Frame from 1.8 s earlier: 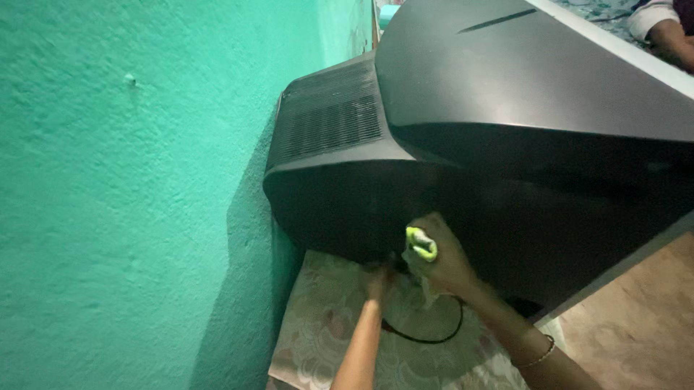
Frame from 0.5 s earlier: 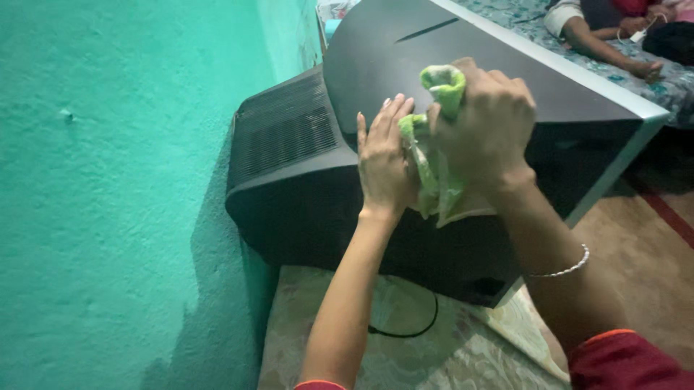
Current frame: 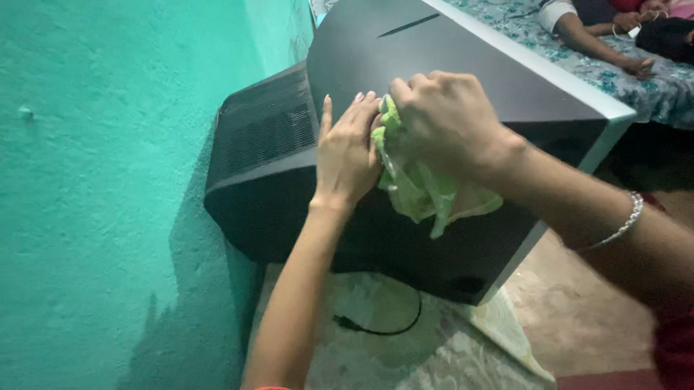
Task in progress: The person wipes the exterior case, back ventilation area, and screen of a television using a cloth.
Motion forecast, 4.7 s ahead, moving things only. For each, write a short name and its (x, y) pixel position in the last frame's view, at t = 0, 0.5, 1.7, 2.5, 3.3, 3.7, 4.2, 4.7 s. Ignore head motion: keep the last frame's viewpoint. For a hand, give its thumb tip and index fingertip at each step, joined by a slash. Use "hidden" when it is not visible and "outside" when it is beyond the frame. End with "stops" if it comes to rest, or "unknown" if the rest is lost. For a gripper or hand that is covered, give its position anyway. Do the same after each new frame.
green and white cloth: (421, 179) (512, 88) (500, 75) (486, 58) (478, 74) (483, 66) (472, 73) (537, 31)
left hand: (382, 116)/(381, 101) (471, 41)/(455, 24) (459, 40)/(433, 33) (447, 35)/(410, 32) (426, 56)/(405, 51) (435, 50)/(411, 44) (408, 14)/(369, 26) (419, 47)/(355, 30)
right hand: (389, 124)/(413, 100) (519, 7)/(521, 8) (504, 28)/(496, 44) (505, 19)/(492, 25) (494, 26)/(486, 27) (506, 24)/(480, 26) (484, 42)/(462, 48) outside

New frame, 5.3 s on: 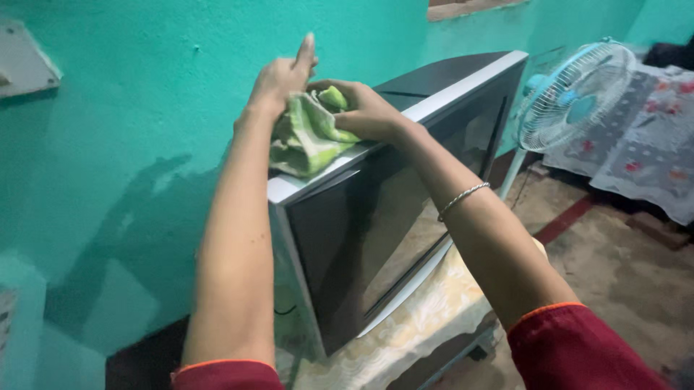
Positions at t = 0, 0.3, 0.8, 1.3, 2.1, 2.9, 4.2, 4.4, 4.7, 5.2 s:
green and white cloth: (309, 133) (329, 127) (334, 131) (334, 130) (367, 91) (369, 98) (390, 92) (387, 88) (400, 73) (456, 48)
left hand: (311, 39)/(314, 63) (354, 34)/(339, 61) (348, 67)/(332, 67) (353, 73)/(333, 65) (354, 79)/(322, 70) (349, 79)/(315, 67) (368, 61)/(324, 61) (367, 58)/(326, 63) (379, 59)/(333, 70) (460, 43)/(420, 44)
right hand: (330, 122)/(310, 87) (345, 110)/(334, 83) (340, 107)/(340, 91) (335, 92)/(341, 91) (379, 78)/(382, 61) (375, 85)/(367, 69) (385, 91)/(370, 75) (383, 79)/(375, 71) (399, 72)/(398, 60) (452, 47)/(453, 34)

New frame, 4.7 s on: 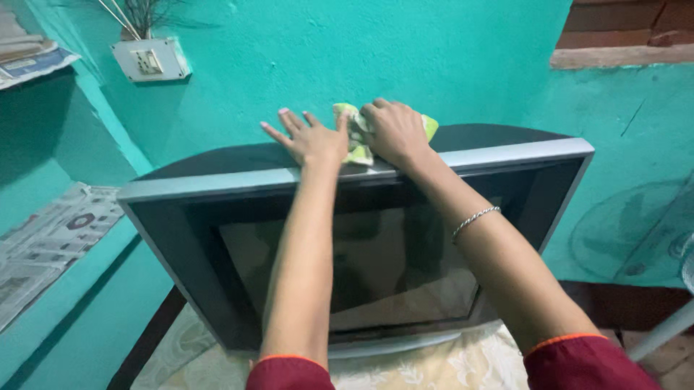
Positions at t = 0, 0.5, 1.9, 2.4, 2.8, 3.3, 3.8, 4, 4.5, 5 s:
green and white cloth: (367, 133) (497, 121) (534, 135) (552, 128) (561, 131) (553, 130) (552, 129) (551, 130) (544, 127) (525, 117)
left hand: (344, 113)/(301, 112) (481, 117)/(436, 105) (532, 106)/(487, 98) (559, 94)/(507, 89) (556, 93)/(504, 89) (549, 97)/(503, 88) (552, 96)/(510, 82) (555, 94)/(515, 80) (559, 97)/(511, 91) (550, 99)/(506, 91)
right hand: (363, 132)/(368, 119) (488, 119)/(495, 103) (515, 130)/(515, 113) (524, 129)/(518, 111) (538, 123)/(525, 113) (534, 119)/(520, 113) (532, 119)/(518, 116) (533, 122)/(518, 116) (537, 120)/(513, 116) (531, 120)/(506, 105)

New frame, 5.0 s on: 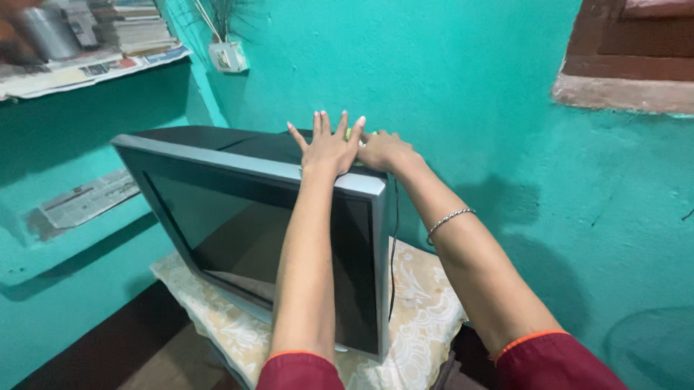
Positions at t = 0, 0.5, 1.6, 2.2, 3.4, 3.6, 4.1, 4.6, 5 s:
green and white cloth: (363, 141) (359, 139) (369, 151) (372, 157) (366, 157) (361, 161) (370, 157) (388, 189) (381, 188)
left hand: (360, 125)/(342, 112) (357, 123)/(339, 119) (353, 119)/(329, 117) (346, 114)/(326, 120) (347, 128)/(321, 126) (352, 131)/(321, 130) (353, 134)/(319, 134) (357, 123)/(323, 125) (359, 123)/(327, 128)
right hand: (347, 143)/(356, 126) (348, 140)/(353, 118) (345, 135)/(339, 130) (342, 142)/(338, 146) (341, 138)/(331, 137) (336, 137)/(330, 137) (358, 132)/(357, 137) (371, 173)/(368, 170) (376, 150)/(377, 152)

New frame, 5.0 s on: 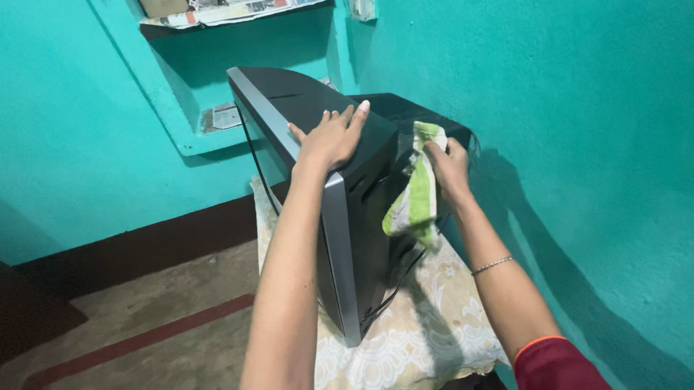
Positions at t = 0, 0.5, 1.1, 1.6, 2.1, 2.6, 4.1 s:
green and white cloth: (418, 190) (412, 196) (409, 196) (402, 203) (407, 215) (409, 233) (380, 261)
left hand: (364, 107)/(349, 105) (369, 114)/(354, 112) (372, 114)/(350, 100) (373, 114)/(347, 92) (373, 115)/(347, 92) (368, 108)/(342, 88) (378, 126)/(358, 116)
right hand: (426, 145)/(430, 147) (404, 138)/(402, 140) (402, 146)/(400, 127) (392, 163)/(388, 140) (376, 177)/(370, 158) (365, 202)/(356, 180) (368, 200)/(362, 190)

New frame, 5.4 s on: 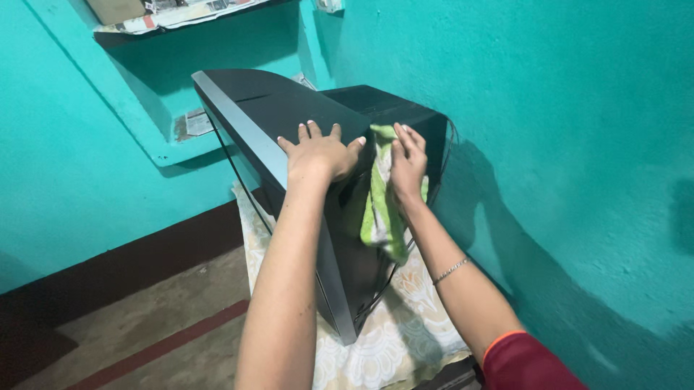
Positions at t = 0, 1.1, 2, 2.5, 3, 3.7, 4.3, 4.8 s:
green and white cloth: (387, 197) (392, 232) (376, 255) (373, 264) (348, 277) (346, 263) (354, 258) (369, 292)
left hand: (360, 139)/(334, 125) (360, 141)/(340, 125) (359, 142)/(338, 127) (357, 137)/(345, 106) (324, 158)/(315, 135) (299, 157)/(330, 155) (294, 157)/(328, 163) (356, 232)/(344, 197)
right hand: (395, 144)/(395, 129) (361, 180)/(360, 174) (351, 206)/(342, 201) (358, 209)/(354, 203) (364, 210)/(364, 196) (329, 234)/(319, 209) (332, 247)/(322, 239) (379, 224)/(369, 223)

